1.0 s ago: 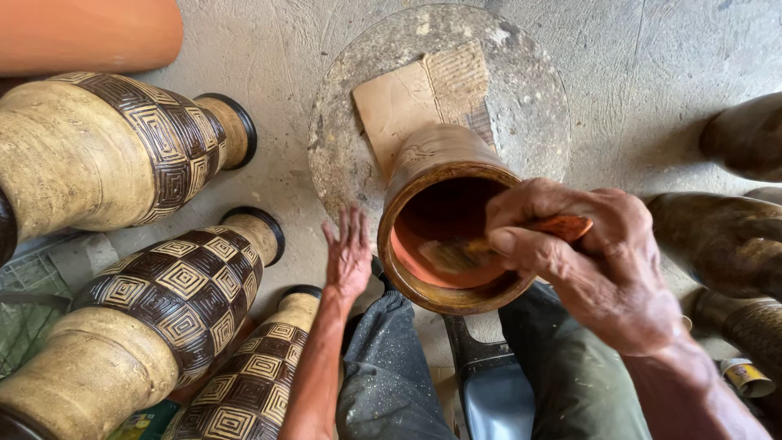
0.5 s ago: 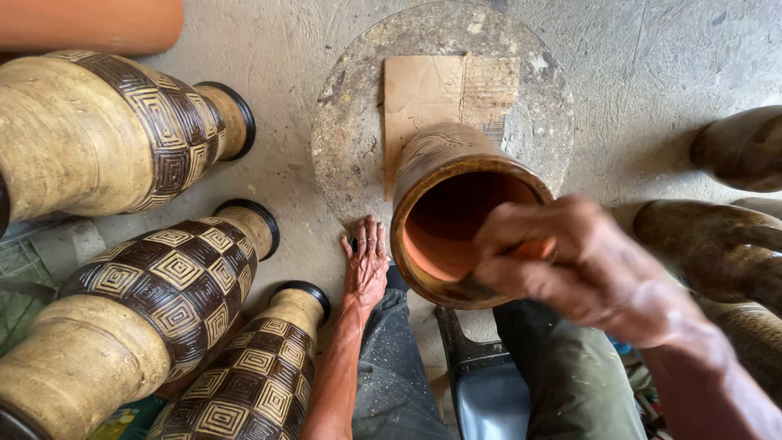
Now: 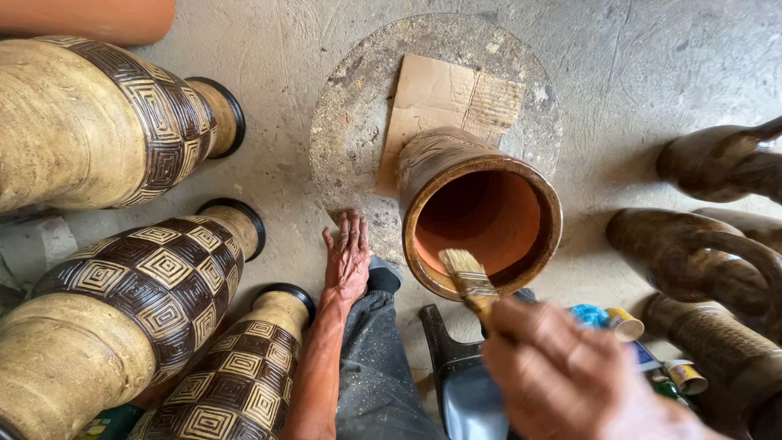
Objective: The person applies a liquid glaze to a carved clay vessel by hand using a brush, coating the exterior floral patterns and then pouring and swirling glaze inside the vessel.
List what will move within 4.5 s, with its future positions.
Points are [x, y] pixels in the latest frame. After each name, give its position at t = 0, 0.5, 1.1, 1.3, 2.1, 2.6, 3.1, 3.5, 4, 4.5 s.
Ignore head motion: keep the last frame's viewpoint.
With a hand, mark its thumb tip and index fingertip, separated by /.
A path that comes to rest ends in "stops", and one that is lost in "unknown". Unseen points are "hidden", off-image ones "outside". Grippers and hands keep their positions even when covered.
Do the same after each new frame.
wooden paintbrush with orange-tipped handle: [479, 293] hidden hidden hidden hidden [729, 139] [546, 129] [524, 130] [546, 151] [546, 151]
tall brown glazed clay vessel: [470, 208] [460, 172] stops
round speckled turntable: [436, 141] [426, 119] stops
torn cardboard piece: [450, 110] [442, 85] stops
left hand: [364, 249]/[361, 218] [361, 265]/[345, 236] [363, 277]/[348, 249] [362, 277]/[348, 250] [352, 273]/[345, 253] [360, 280]/[350, 254] [410, 284]/[394, 250] [426, 288]/[407, 257] [429, 318]/[424, 285] [455, 346]/[446, 305]
right hand: [501, 377]/[499, 347] [498, 289]/[515, 279] [657, 219]/[636, 227] [604, 158]/[587, 172] [535, 285]/[553, 272] [657, 226]/[655, 231] [517, 177]/[514, 177] [500, 171]/[497, 170] [528, 220]/[523, 219] [549, 337]/[541, 333]

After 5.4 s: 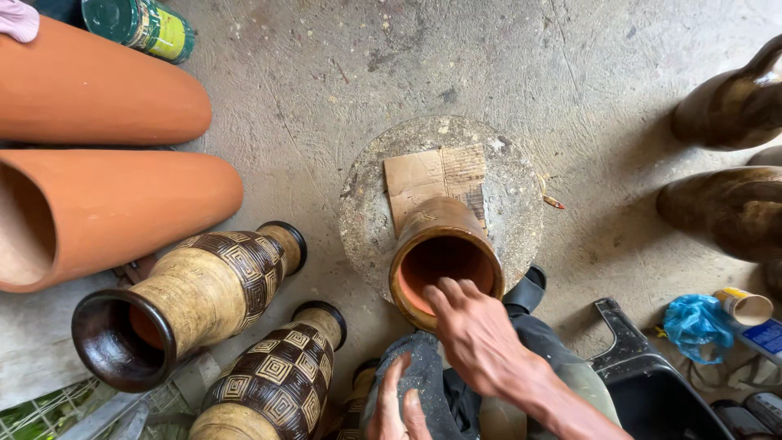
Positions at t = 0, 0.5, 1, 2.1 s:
tall brown glazed clay vessel: [445, 259] [445, 259] [446, 246] [431, 272]
left hand: [409, 391]/[395, 359] [411, 357]/[405, 316] [426, 312]/[419, 284] [413, 325]/[410, 315]
right hand: [450, 330]/[435, 295] [430, 312]/[431, 303] [424, 343]/[432, 328] [429, 404]/[432, 383]

